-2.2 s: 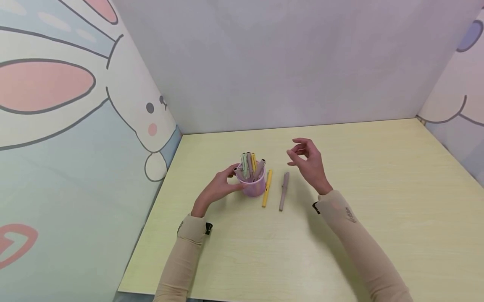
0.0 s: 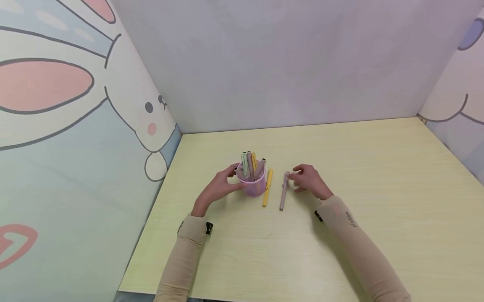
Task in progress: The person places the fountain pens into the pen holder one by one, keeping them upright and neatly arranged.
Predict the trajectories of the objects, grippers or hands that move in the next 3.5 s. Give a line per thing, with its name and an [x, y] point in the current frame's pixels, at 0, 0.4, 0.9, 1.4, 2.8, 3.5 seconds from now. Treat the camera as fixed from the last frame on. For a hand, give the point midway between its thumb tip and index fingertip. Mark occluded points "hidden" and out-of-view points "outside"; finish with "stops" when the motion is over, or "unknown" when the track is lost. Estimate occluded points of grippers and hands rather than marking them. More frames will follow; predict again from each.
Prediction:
grey-lilac fountain pen: [284, 190] [284, 190] [284, 190] [284, 191] [287, 188] [287, 178]
right hand: [292, 174] [289, 176] [287, 177] [285, 180] [288, 173] [288, 163]

